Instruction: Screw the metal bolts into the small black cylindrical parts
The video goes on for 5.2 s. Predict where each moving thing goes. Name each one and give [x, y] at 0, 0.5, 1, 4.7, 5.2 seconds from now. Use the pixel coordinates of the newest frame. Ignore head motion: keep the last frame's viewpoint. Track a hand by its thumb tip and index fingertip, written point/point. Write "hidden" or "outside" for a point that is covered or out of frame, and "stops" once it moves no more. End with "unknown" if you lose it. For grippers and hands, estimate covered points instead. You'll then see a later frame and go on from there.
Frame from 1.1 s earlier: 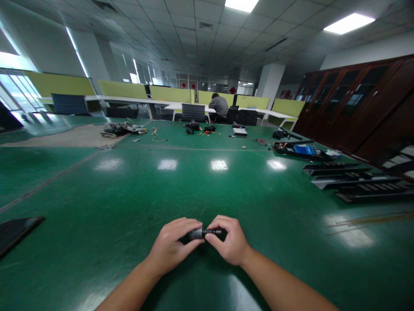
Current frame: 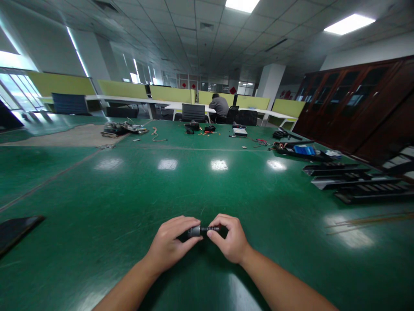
right hand: [210, 231]/[210, 232] [211, 229]/[210, 230] [212, 228]/[211, 229] [206, 252]/[199, 245] [207, 256]/[198, 245]

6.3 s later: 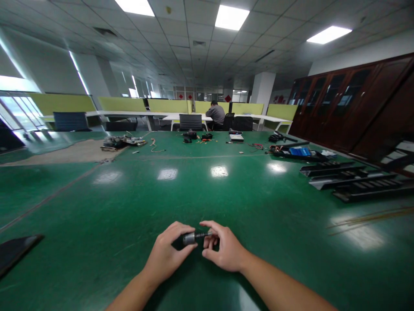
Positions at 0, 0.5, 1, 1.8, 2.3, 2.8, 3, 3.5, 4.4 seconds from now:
right hand: [205, 253]/[200, 224] [206, 249]/[202, 233] [204, 246]/[200, 236] [202, 242]/[199, 239] [201, 243]/[200, 239] [201, 238]/[201, 237] [202, 238]/[202, 237] [203, 235]/[203, 235] [206, 232]/[206, 232]

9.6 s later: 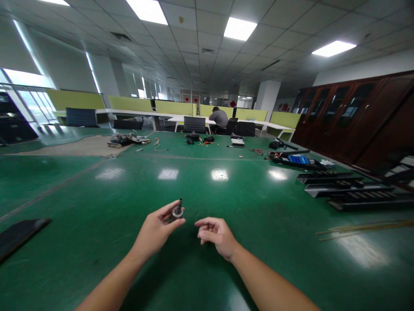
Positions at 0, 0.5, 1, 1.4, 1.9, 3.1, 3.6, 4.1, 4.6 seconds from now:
black and silver cylindrical part: [178, 211] [185, 234] [187, 233] [187, 234] [187, 235] [186, 234] stops
small metal bolt: [180, 202] [200, 230] stops
left hand: [185, 220]/[181, 202] [187, 238]/[192, 223] [189, 239]/[191, 228] [189, 240]/[191, 228] [188, 240]/[191, 228] [187, 240]/[190, 227] stops
right hand: [199, 235]/[196, 226] [198, 242]/[196, 223] [197, 237]/[195, 230] [195, 237]/[197, 234] [195, 237]/[197, 235] stops

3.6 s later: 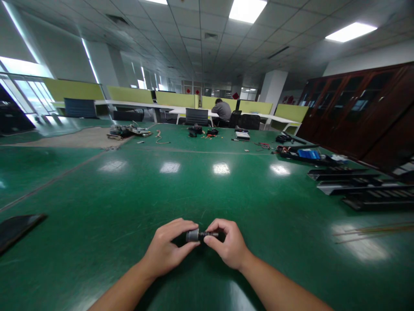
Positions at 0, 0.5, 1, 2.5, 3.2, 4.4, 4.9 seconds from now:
black and silver cylindrical part: [193, 236] [193, 235] [192, 234] [189, 230] [187, 228] [140, 212] hidden
small metal bolt: [213, 234] [212, 233] [212, 232] [214, 228] [211, 227] [227, 215] [222, 219]
left hand: [196, 242]/[198, 229] [195, 241]/[198, 227] [194, 241]/[197, 227] [192, 237]/[194, 223] [190, 233]/[192, 220] [158, 214]/[154, 204] unknown
right hand: [206, 238]/[208, 237] [207, 237]/[209, 237] [208, 236]/[210, 236] [211, 231]/[212, 232] [212, 230]/[213, 231] [231, 207]/[227, 225] [226, 213]/[223, 225]

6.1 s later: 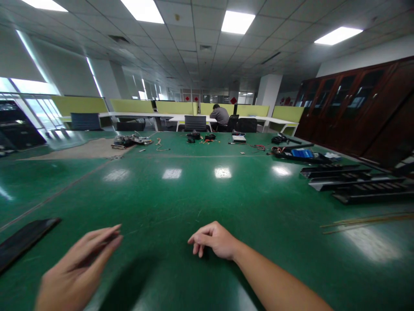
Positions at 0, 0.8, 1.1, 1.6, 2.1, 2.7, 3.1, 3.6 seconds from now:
right hand: [195, 239]/[189, 245] [194, 246]/[189, 245] [193, 247]/[189, 243] [193, 243]/[191, 241] [203, 226]/[211, 234] [208, 229]/[204, 210] [205, 225]/[201, 218] [203, 224]/[202, 222]

